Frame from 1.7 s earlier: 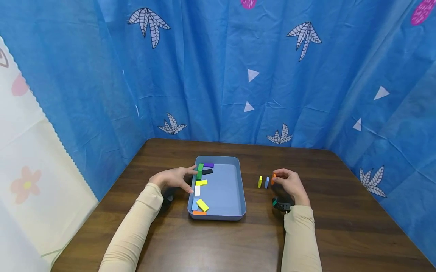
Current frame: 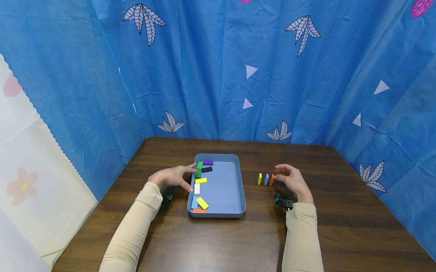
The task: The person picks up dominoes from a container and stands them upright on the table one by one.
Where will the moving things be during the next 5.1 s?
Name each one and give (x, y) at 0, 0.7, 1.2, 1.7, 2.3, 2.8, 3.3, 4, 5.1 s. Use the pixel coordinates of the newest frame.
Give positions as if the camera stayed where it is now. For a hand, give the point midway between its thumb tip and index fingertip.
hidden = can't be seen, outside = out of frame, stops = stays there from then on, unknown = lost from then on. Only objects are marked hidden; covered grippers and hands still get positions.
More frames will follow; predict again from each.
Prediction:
right hand: (277, 173) (274, 164) (262, 158) (248, 157) (223, 162) (210, 169) (208, 175) (205, 182) (203, 185)

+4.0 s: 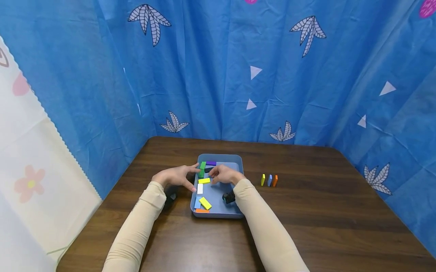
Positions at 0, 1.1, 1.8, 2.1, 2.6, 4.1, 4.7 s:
yellow domino: (204, 181) (205, 181) (205, 180) (207, 178) (208, 174) (223, 167) (238, 161)
right hand: (208, 182) (206, 185) (208, 183) (210, 180) (211, 176) (224, 166) (241, 157)

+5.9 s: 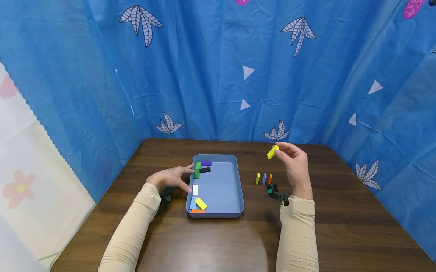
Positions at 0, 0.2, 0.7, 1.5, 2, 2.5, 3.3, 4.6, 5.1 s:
yellow domino: (272, 152) (277, 153) (283, 155) (279, 168) (276, 175) stops
right hand: (275, 147) (279, 148) (283, 151) (280, 166) (278, 172) (276, 176) (278, 175) (223, 158) (204, 182)

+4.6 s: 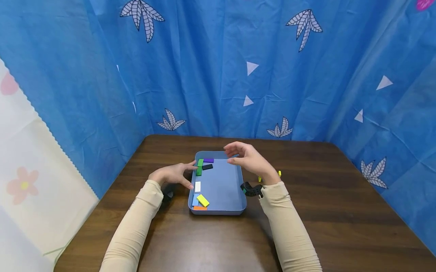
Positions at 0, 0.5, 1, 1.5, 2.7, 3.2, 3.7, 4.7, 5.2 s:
yellow domino: (203, 200) (203, 200) (203, 200) (203, 200) (201, 199) (202, 200) (204, 197) (214, 182) (224, 175)
right hand: (225, 156) (206, 180) (202, 196) (202, 201) (201, 203) (201, 199) (203, 196) (213, 182) (223, 175)

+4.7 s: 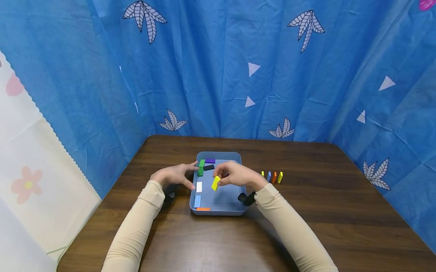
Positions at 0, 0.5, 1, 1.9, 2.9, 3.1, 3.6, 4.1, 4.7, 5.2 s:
yellow domino: (216, 183) (226, 176) (242, 165) (266, 158) (290, 162) (290, 168) (287, 175) stops
right hand: (215, 183) (225, 176) (241, 163) (267, 156) (291, 160) (291, 165) (288, 173) (287, 177) (287, 176) (293, 164)

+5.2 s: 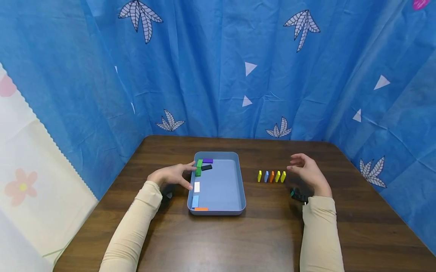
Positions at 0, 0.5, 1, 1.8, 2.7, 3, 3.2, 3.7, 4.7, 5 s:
white domino: (197, 187) (197, 187) (197, 187) (197, 187) (197, 187) (197, 187) (198, 187) (197, 187) (200, 179) (204, 174)
right hand: (291, 163) (267, 151) (224, 157) (199, 181) (196, 187) (196, 189) (197, 189) (197, 187) (200, 180) (204, 175)

